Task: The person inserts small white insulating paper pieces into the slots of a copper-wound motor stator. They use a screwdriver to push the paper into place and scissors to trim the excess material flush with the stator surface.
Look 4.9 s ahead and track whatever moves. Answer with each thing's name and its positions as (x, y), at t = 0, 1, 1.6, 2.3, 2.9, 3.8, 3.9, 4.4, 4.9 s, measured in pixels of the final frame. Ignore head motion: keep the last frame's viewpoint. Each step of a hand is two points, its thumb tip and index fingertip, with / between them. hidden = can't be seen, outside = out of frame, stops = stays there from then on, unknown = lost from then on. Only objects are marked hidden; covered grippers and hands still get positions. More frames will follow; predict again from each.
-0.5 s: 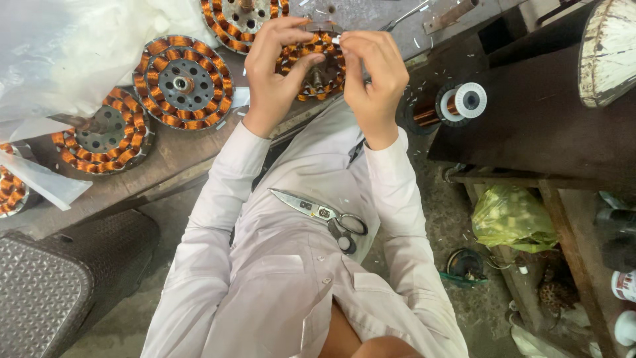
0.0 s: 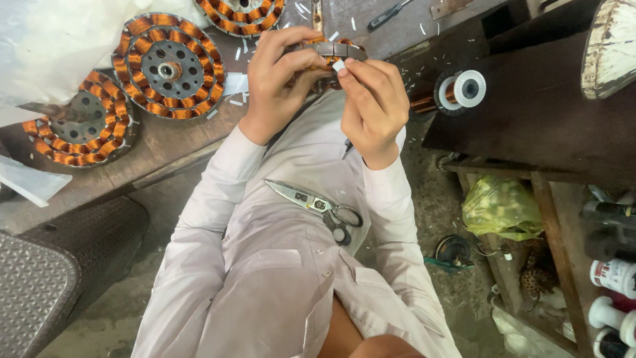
copper-wound motor stator: (326, 58) (326, 63) (334, 72) (332, 92) (338, 90) (330, 44) (326, 45) (299, 55) (299, 55)
long white insulating paper strip: (237, 84) (237, 84) (237, 84) (237, 84) (237, 84) (237, 84) (237, 84) (258, 102) (229, 87)
left hand: (326, 70)/(317, 57) (333, 76)/(328, 66) (345, 86)/(329, 53) (348, 110)/(334, 81) (349, 112)/(347, 81) (295, 111)/(284, 82) (297, 119)/(283, 84) (286, 124)/(294, 108) (212, 121)/(191, 106)
right hand: (349, 79)/(345, 70) (357, 85)/(345, 74) (331, 97)/(359, 44) (331, 121)/(354, 76) (332, 118)/(360, 73) (348, 17)/outside (348, 30)/(372, 4) (349, 238)/(348, 218) (339, 232)/(341, 224)

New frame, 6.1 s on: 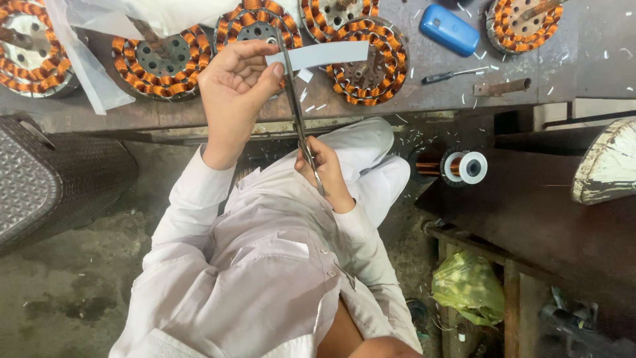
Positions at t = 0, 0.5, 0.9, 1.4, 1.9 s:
large metal scissors: (300, 129) (304, 130) (321, 130) (331, 147) (338, 191)
long white insulating paper strip: (320, 55) (310, 43) stops
small square of white paper: hidden (279, 59) (299, 77) (296, 90) (293, 102)
left hand: (278, 67)/(270, 45) (278, 61)/(279, 41) (291, 79)/(289, 62) (298, 105)/(285, 75) (292, 107)/(288, 72)
right hand: (292, 162)/(301, 160) (294, 168)/(306, 160) (310, 172)/(330, 161) (321, 189)/(340, 179) (333, 219)/(355, 221)

